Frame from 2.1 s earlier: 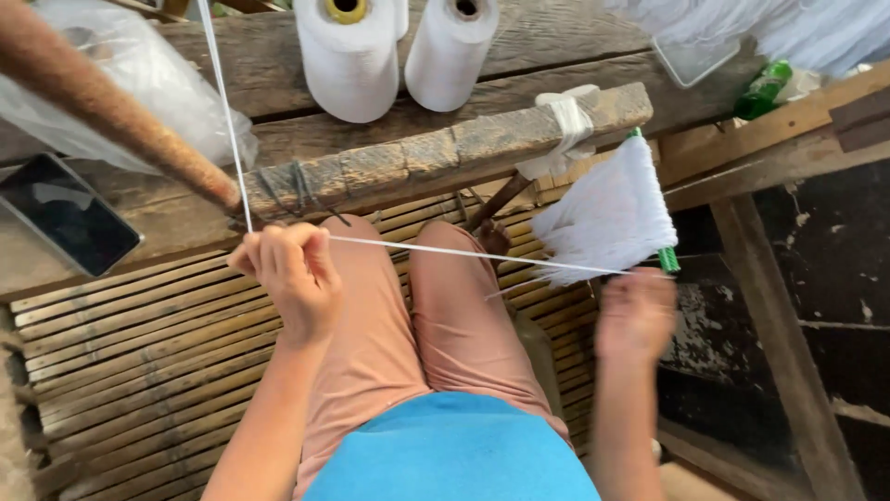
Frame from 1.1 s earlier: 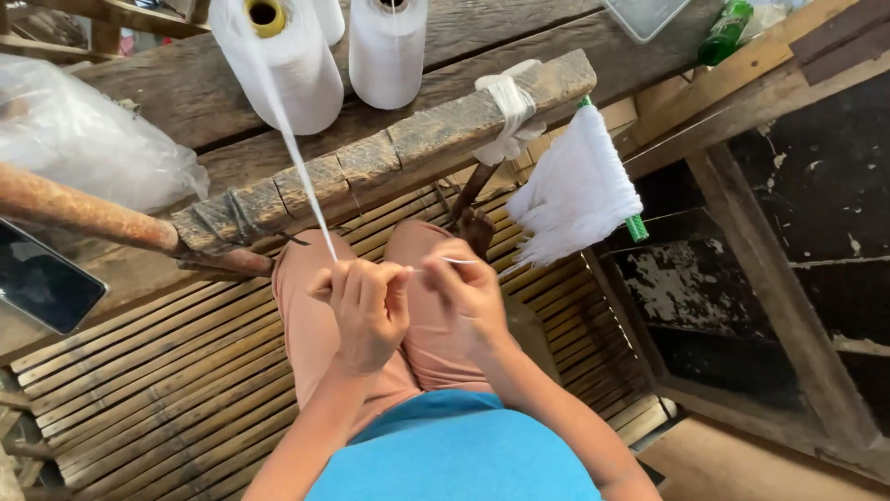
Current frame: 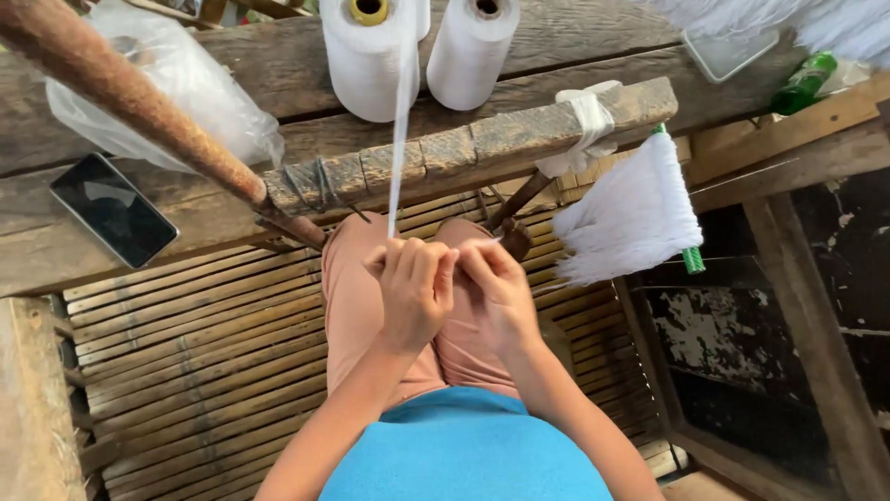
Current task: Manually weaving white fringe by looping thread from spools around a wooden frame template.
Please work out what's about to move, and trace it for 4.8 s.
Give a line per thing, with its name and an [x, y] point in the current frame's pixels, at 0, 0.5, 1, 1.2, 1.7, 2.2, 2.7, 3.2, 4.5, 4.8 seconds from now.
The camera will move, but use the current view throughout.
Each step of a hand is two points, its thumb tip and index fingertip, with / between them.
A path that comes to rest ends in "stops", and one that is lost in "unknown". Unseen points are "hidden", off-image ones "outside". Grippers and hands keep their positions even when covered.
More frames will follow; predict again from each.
white thread strand: [453, 250] [438, 196] [426, 252] [399, 257] [415, 183] [409, 267] [422, 190] [432, 274] [441, 214] [406, 183]
left hand: [446, 250]/[441, 261] [372, 169]/[366, 185] [420, 256]/[417, 269] [347, 254]/[364, 264] [381, 155]/[371, 179] [370, 256]/[371, 267] [386, 163]/[378, 182] [396, 264]/[395, 278] [373, 197]/[369, 205] [388, 169]/[382, 192]
right hand: [471, 251]/[466, 251] [802, 212]/[725, 193] [444, 254]/[438, 257] [608, 285]/[610, 284] [477, 200]/[458, 201] [594, 285]/[603, 288] [489, 206]/[474, 204] [537, 283]/[537, 282] [824, 223]/[801, 230] [470, 212]/[462, 212]

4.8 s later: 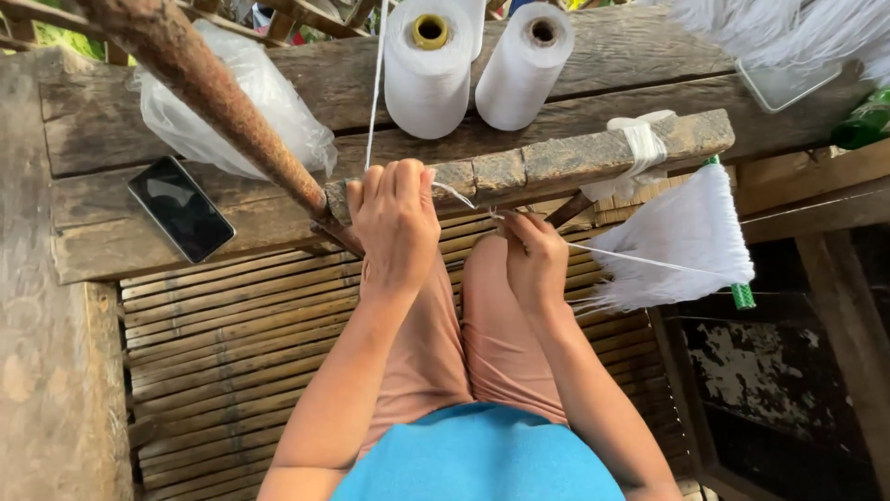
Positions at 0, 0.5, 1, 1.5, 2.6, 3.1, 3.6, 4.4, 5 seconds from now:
white thread strand: [445, 188] [438, 262] [457, 192] [460, 262] [468, 211] [517, 272] [500, 191] [474, 171] [505, 221]
left hand: [430, 173]/[422, 195] [406, 251]/[404, 263] [430, 166]/[420, 187] [426, 247]/[426, 263] [457, 206]/[456, 212] [481, 260]/[480, 269] [454, 169]/[444, 181] [469, 154]/[457, 175] [488, 224]/[478, 239]
right hand: [504, 221]/[496, 221] [660, 308]/[667, 312] [521, 217]/[511, 209] [635, 303]/[637, 301] [465, 248]/[447, 239] [572, 268]/[568, 275] [786, 184]/[749, 197] [516, 209]/[504, 216] [499, 232]/[481, 227]

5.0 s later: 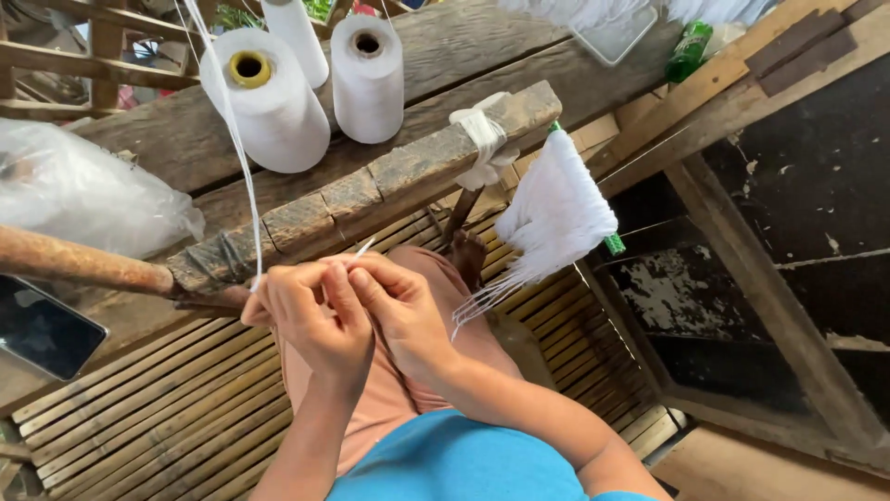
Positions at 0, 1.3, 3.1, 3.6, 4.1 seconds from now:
white thread strand: [355, 255] [319, 210] [444, 290] [398, 337] [362, 300]
left hand: [338, 263]/[336, 279] [305, 196]/[299, 218] [307, 275]/[305, 290] unknown
right hand: [349, 268]/[329, 270] [398, 250]/[388, 249] unknown

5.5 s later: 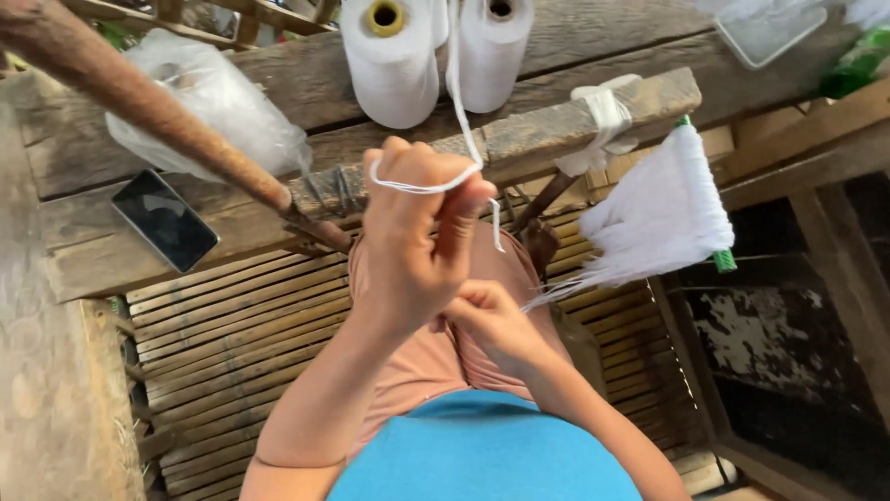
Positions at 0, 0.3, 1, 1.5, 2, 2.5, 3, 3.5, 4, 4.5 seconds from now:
white thread strand: [445, 185] [462, 231] [480, 267] [485, 213] [441, 162] [431, 188] [469, 242] [454, 164] [459, 196] [497, 264]
left hand: [488, 189]/[475, 189] [483, 243]/[476, 243] [484, 267]/[470, 274] [360, 192]/[366, 206] [411, 143]/[400, 164] [426, 178]/[419, 196] [422, 232]/[424, 239] [420, 143]/[410, 165] [453, 198]/[447, 213] [470, 258]/[468, 269]
right hand: [438, 301]/[426, 309] [538, 231]/[514, 210] [558, 240]/[546, 239] [850, 228]/[875, 228] [503, 178]/[486, 180] [443, 226]/[430, 223] [581, 251]/[577, 254] [593, 173]/[562, 169] [460, 209]/[447, 200] [569, 267]/[567, 269]

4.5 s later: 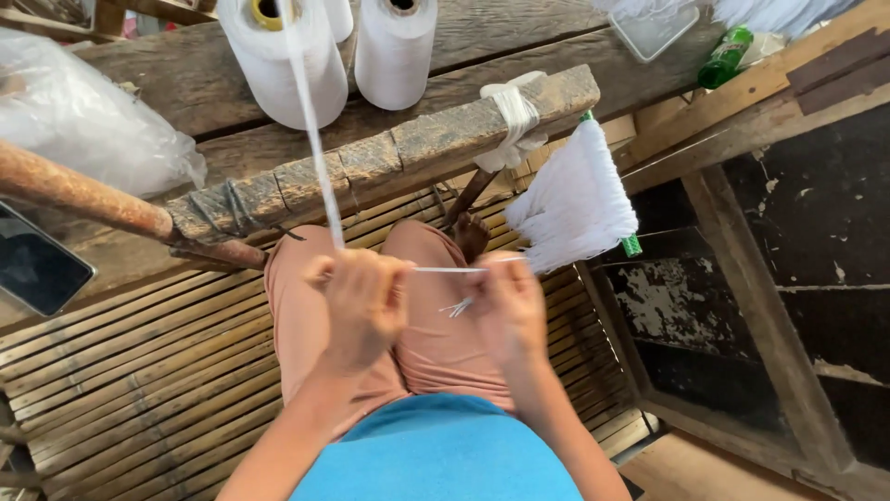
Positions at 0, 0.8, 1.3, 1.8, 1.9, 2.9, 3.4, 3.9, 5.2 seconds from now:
white thread strand: [424, 270] [340, 173] [420, 245] [361, 193] [366, 177] [375, 244] [356, 168] [384, 202] [374, 211]
left hand: [395, 267]/[394, 278] [321, 155]/[318, 178] [402, 246]/[398, 263] [290, 174]/[293, 192] [320, 152]/[311, 174] [312, 234]/[322, 245] [312, 149]/[309, 172] [384, 207]/[379, 223] [364, 210]/[358, 224]
right hand: [495, 265]/[494, 267] [406, 211]/[395, 213] [437, 240]/[431, 246] [736, 159]/[696, 173] [578, 155]/[541, 167] [570, 251]/[573, 259] [483, 168]/[467, 183] [388, 214]/[374, 209] [375, 226]/[365, 212]

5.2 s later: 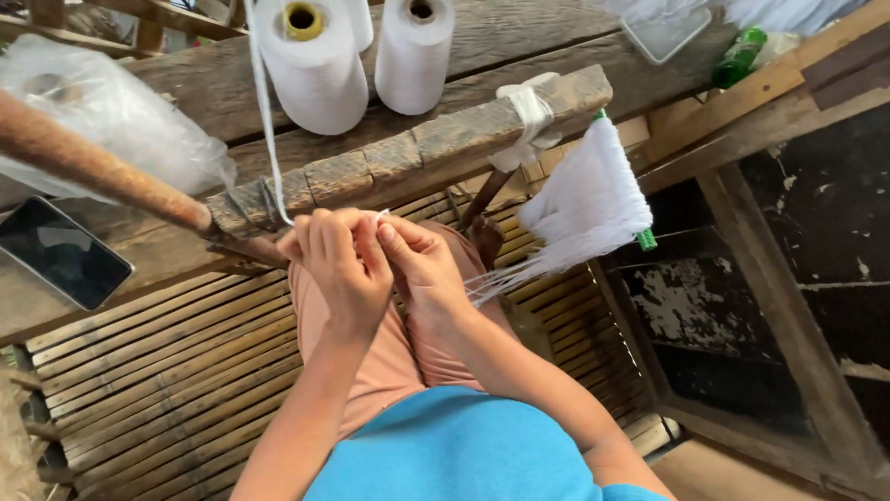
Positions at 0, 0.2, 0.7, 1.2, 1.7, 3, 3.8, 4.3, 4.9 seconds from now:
white thread strand: [378, 216] [419, 251] [386, 193] [384, 194] [368, 221] [387, 177] [392, 210] [372, 172] [394, 209]
left hand: [368, 214]/[362, 228] [399, 249]/[396, 261] [309, 174]/[311, 193] [373, 193]/[368, 212] [294, 215]/[293, 224] [343, 152]/[336, 174] [313, 200]/[308, 214] [361, 168]/[355, 192] [307, 196]/[312, 209]
right hand: [380, 231]/[370, 218] [431, 244]/[432, 248] [757, 154]/[718, 164] [397, 222]/[387, 220] [693, 220]/[700, 231] [525, 193]/[484, 184] [727, 189]/[729, 202] [413, 201]/[406, 200] [756, 199]/[741, 197]

